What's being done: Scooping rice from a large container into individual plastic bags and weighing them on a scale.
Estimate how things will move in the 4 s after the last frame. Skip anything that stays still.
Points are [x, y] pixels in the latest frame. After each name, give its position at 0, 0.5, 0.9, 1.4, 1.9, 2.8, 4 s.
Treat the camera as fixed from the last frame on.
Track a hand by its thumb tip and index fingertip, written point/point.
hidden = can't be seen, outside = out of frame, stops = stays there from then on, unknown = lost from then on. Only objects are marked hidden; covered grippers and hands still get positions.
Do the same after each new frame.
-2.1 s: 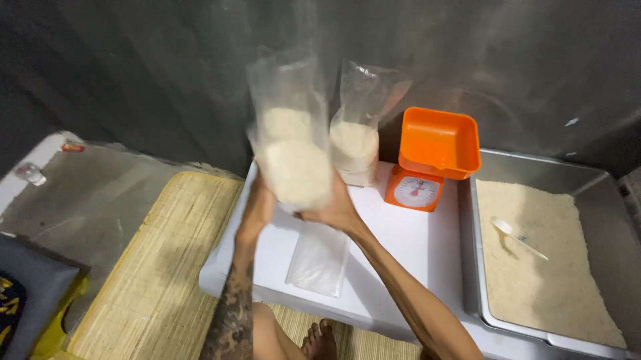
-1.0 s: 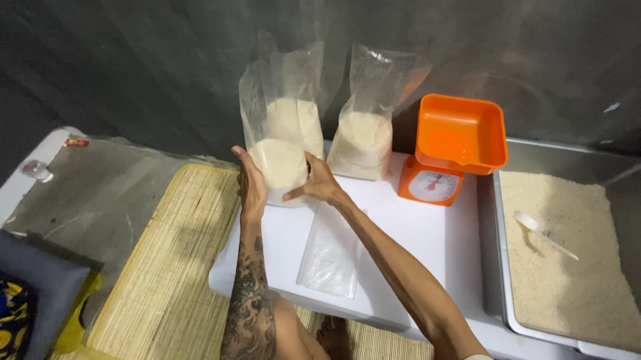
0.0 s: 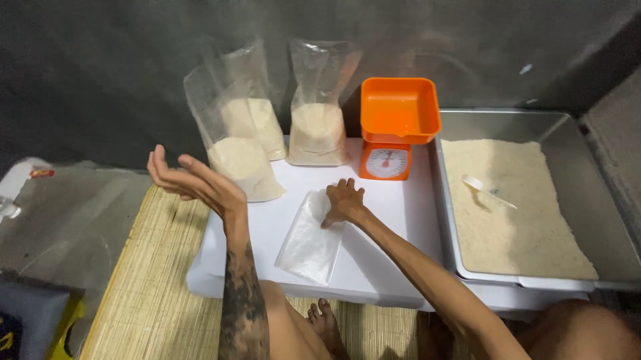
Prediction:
clear plastic bag: [312, 238] [352, 221] [355, 202] [383, 215] [380, 219] [351, 218] [323, 216]
left hand: [180, 156]/[162, 144] [353, 213]/[339, 202] [348, 194]/[340, 178] [399, 215]/[380, 209] [377, 204]/[382, 210] [370, 230]/[353, 198] [307, 204]/[302, 205]
right hand: [326, 227]/[330, 197] [374, 210]/[373, 188] [379, 205]/[380, 187] [384, 227]/[386, 199] [386, 221]/[392, 198] [407, 221]/[395, 210] [413, 221]/[410, 188]

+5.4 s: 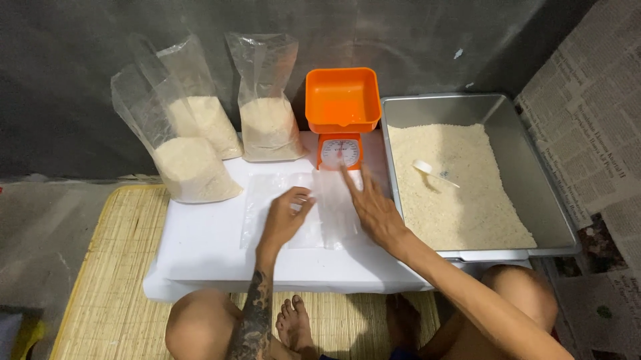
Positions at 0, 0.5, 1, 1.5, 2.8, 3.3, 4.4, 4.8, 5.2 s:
clear plastic bag: [340, 210] [350, 205] [348, 208] [356, 207] [358, 210] [354, 219] [352, 210] [339, 173] [352, 176]
clear plastic bag: [266, 210] [268, 210] [268, 207] [313, 208] [320, 211] [312, 213] [286, 212] stops
clear plastic bag: [309, 215] [310, 209] [310, 209] hidden hidden hidden [349, 211] [320, 152] [313, 176]
left hand: [312, 203]/[309, 194] [277, 221]/[243, 206] [278, 217]/[252, 210] [296, 204]/[283, 203] [307, 204]/[296, 202] [298, 215]/[282, 206] [345, 213]/[342, 211] [281, 177]/[303, 169] [293, 172]/[275, 179]
right hand: [370, 208]/[345, 165] [368, 206]/[360, 203] [376, 213]/[367, 214] [377, 219]/[368, 220] [376, 228]/[371, 225] [372, 229]/[369, 227] [362, 192]/[356, 173] [349, 184]/[361, 181] [364, 177]/[360, 177]

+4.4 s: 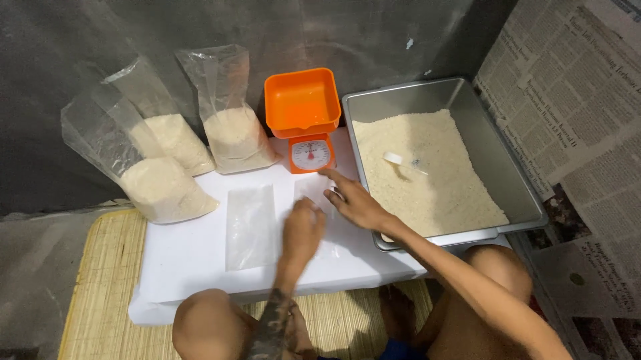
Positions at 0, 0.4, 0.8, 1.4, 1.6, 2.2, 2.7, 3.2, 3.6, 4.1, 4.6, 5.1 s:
white plastic scoop: [401, 161] [401, 161] [401, 161] [401, 161] [401, 161] [401, 161] [397, 158] [394, 156] [434, 139] [405, 163] [406, 141] [361, 156]
clear plastic bag: [325, 212] [300, 179] [318, 179] [329, 198] [325, 193] [327, 199] [331, 192] [342, 199] [348, 189] [347, 194] [347, 198] [345, 201]
clear plastic bag: [312, 215] [260, 165] [271, 186] [308, 227] stops
left hand: [319, 216]/[316, 214] [243, 190]/[265, 179] [258, 183]/[246, 192] [353, 197]/[335, 172] [344, 180]/[331, 157] [338, 178]/[336, 163] [330, 159]/[327, 154] [348, 163]/[348, 157] [343, 165]/[344, 164] [359, 181]/[340, 163] stops
right hand: [328, 194]/[323, 176] [315, 188]/[331, 183] [330, 179]/[327, 179] [338, 181]/[331, 180] [367, 147]/[333, 175] [348, 165]/[346, 173] [382, 144]/[378, 144] [408, 166]/[408, 160] [440, 155]/[438, 144] [410, 166]/[409, 167] [420, 150]/[416, 156] [380, 162]/[372, 169]

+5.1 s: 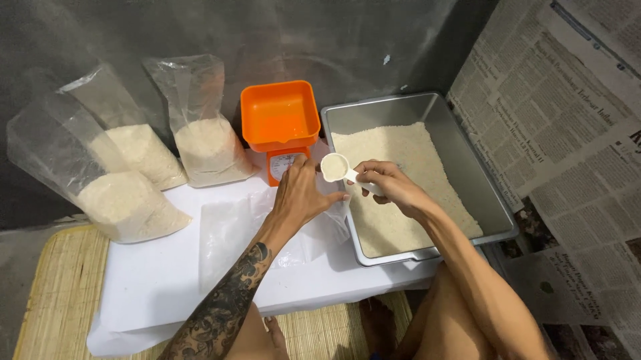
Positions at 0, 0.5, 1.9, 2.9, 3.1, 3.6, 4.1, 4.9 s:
white plastic scoop: [343, 170] [343, 170] [387, 160] [347, 164] [336, 171] [344, 157] [369, 169] [382, 160]
left hand: [343, 198]/[320, 173] [338, 197]/[315, 172] [331, 202]/[313, 172] [335, 204]/[316, 173] [335, 203]/[314, 173] [333, 204]/[312, 174] [333, 211]/[316, 174] [333, 210]/[320, 177]
right hand: [361, 176]/[353, 183] [359, 184]/[354, 178] [394, 170]/[396, 170] [367, 169]/[358, 173] [357, 186]/[354, 180] [366, 169]/[363, 166] [383, 170]/[382, 168] [394, 163]/[397, 171]

